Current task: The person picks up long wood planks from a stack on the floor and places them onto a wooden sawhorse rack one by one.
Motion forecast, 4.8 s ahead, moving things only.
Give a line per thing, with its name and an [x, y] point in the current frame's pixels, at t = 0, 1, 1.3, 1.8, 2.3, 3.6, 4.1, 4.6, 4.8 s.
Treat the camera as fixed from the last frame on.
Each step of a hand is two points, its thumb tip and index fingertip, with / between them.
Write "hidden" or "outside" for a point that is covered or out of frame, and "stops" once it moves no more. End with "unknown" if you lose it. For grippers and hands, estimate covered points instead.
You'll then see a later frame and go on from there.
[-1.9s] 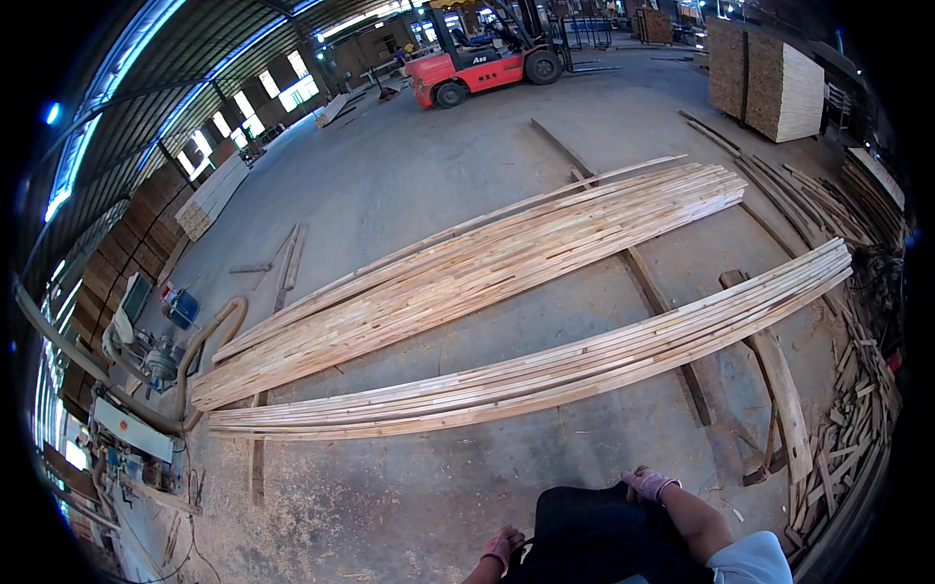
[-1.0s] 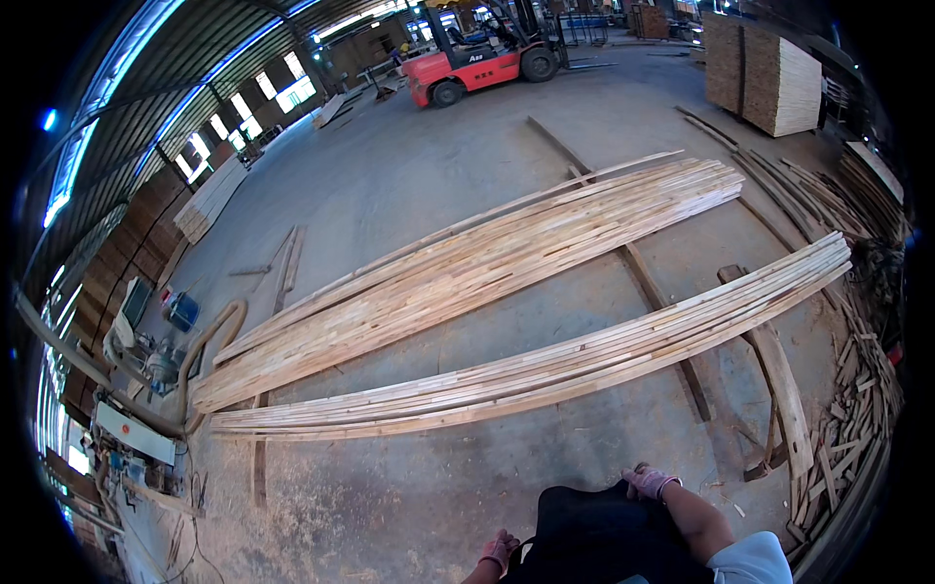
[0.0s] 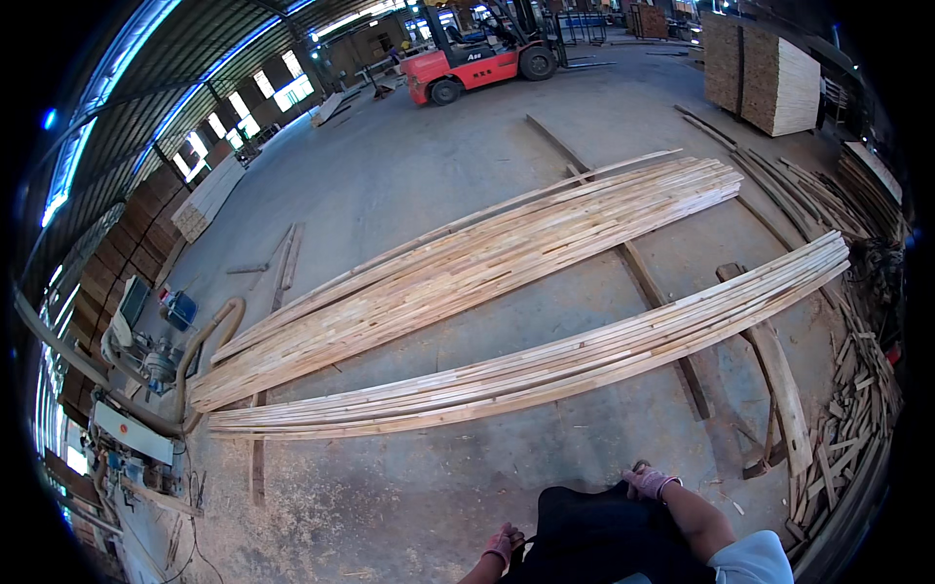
long pale wood plank: [555, 391] [555, 391] [555, 391] [555, 391] [552, 405] [482, 487] [605, 469] [681, 461] [683, 457]
left hand: [507, 523]/[514, 533] [504, 519]/[513, 527] [502, 516]/[505, 530] [556, 486]/[564, 494] [594, 476]/[595, 491] [497, 489]/[516, 473] [523, 478]/[538, 465] [550, 470]/[550, 468] [544, 475]/[547, 468]
right hand: [626, 474]/[632, 494] [619, 469]/[629, 490] [625, 457]/[632, 479] [656, 397]/[652, 406] [685, 362]/[674, 370] [767, 424]/[763, 419] [811, 388]/[802, 390] [814, 393]/[813, 387] [814, 385]/[811, 384]

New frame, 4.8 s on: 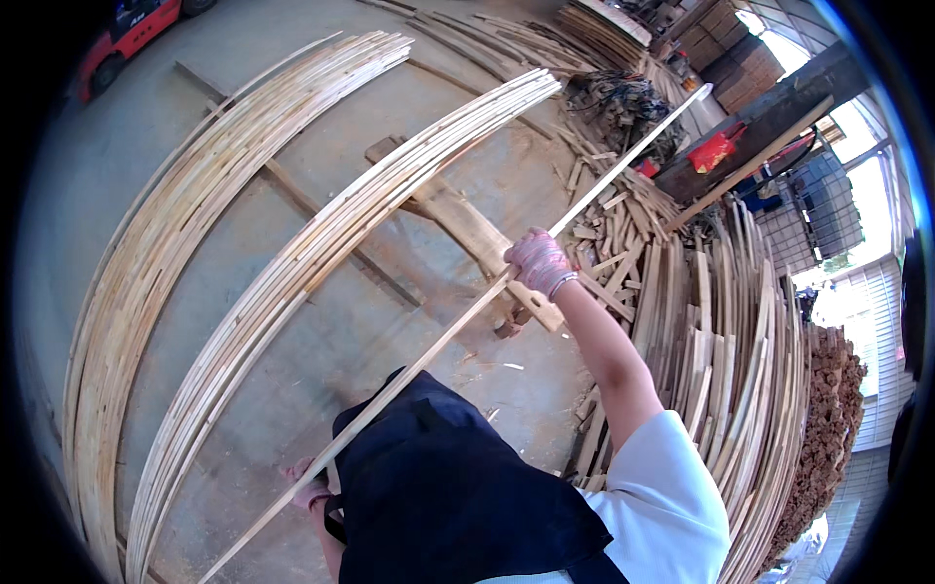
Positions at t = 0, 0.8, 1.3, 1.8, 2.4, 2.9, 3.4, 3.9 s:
long pale wood plank: [394, 385] [283, 547] [292, 562] [268, 554] [298, 521] [285, 560] outside [213, 574]
left hand: [279, 477]/[277, 470] [304, 525]/[289, 491] [311, 543]/[299, 504] [284, 539]/[283, 527] [354, 442]/[358, 432] [329, 470]/[332, 448] [204, 548]/[205, 535] [251, 522]/[243, 510]
right hand: [520, 268]/[516, 267] [469, 264]/[465, 258] [459, 293]/[449, 276] [448, 329]/[427, 316] [382, 411]/[385, 403] [458, 240]/[460, 231] [421, 206]/[405, 194] [267, 431]/[284, 411]

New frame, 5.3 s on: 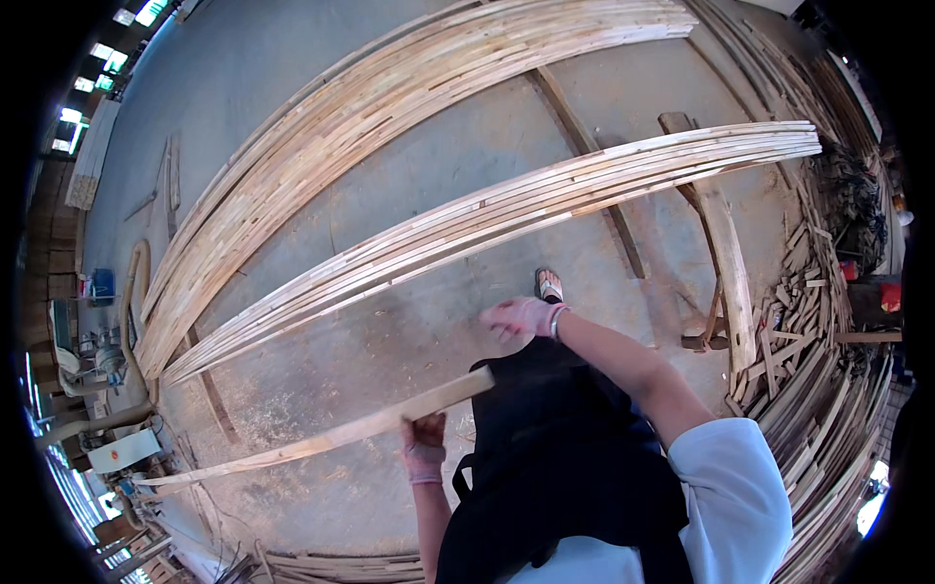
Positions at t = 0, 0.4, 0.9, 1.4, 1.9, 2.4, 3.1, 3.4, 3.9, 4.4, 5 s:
long pale wood plank: [314, 444] [222, 465] [222, 465] [222, 465] [222, 465] hidden hidden hidden hidden hidden hidden
long jointed wood plank: [460, 253] [460, 253] [438, 270] [384, 348] [386, 439] [425, 424] [469, 440] [467, 448] [467, 447] [453, 432] [448, 448]
left hand: [401, 425]/[420, 416] [429, 458]/[455, 442] [467, 435]/[489, 429] [457, 404]/[474, 396] [443, 398]/[456, 384] [456, 384]/[477, 368] [474, 406]/[490, 398] [475, 415]/[493, 403] [483, 413]/[500, 398] [478, 412]/[500, 386] [460, 428]/[477, 406]
right hand: [487, 318]/[484, 323] [572, 246]/[575, 254] [584, 227]/[582, 229] [620, 274]/[615, 275] [702, 359]/[702, 336] [763, 295]/[766, 278] [742, 263]/[753, 241] [740, 267]/[740, 246] [736, 277]/[737, 259] [734, 289]/[731, 275] [733, 282]/[731, 270]

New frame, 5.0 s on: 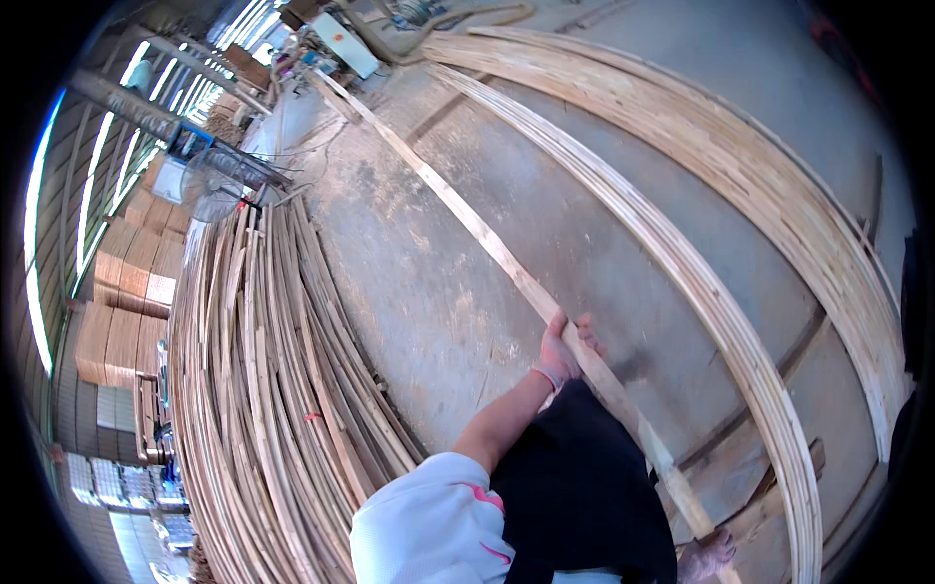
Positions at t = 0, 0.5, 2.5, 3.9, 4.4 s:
long jointed wood plank: [541, 301] [637, 420] [426, 160] [503, 221] [481, 183]
left hand: [554, 312]/[579, 320] [531, 280]/[551, 284] [454, 169]/[467, 170] [486, 223]/[511, 233] [545, 271]/[559, 282]
right hand: [712, 536]/[723, 529] [698, 522]/[711, 515] [746, 461]/[754, 459] [685, 410]/[678, 401] [662, 335]/[647, 329]

